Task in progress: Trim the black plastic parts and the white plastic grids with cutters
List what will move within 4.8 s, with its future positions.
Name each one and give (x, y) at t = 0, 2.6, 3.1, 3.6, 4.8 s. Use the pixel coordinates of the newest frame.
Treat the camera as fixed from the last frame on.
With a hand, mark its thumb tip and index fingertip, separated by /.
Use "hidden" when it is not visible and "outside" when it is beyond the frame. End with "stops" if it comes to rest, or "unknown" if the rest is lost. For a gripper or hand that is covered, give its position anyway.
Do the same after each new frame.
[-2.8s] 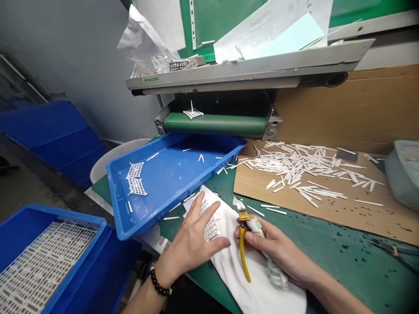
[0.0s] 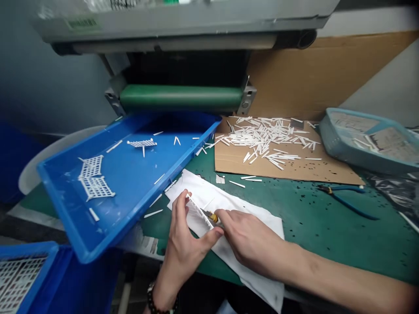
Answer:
yellow-handled cutters: (215, 218) hidden hidden (272, 196) (225, 219)
white plastic grid: (96, 187) (96, 187) (105, 189) (143, 176) (210, 215)

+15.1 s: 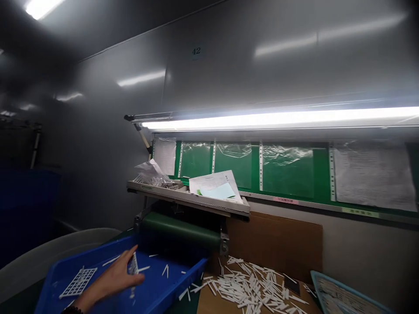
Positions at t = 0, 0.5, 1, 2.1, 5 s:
white plastic grid: (79, 282) (79, 282) (79, 282) (79, 282) (87, 278)
white plastic grid: (134, 264) outside outside outside outside
left hand: (142, 280)/(140, 253) outside outside outside (91, 281)/(72, 283)

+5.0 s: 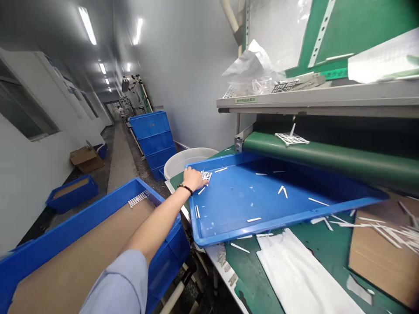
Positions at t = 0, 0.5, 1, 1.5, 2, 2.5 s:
white plastic grid: (206, 176) (209, 179) (233, 182) outside outside outside
left hand: (212, 181)/(199, 179) (208, 190)/(204, 185) (224, 184)/(230, 182) outside/(325, 304) outside/(304, 275) outside/(302, 273)

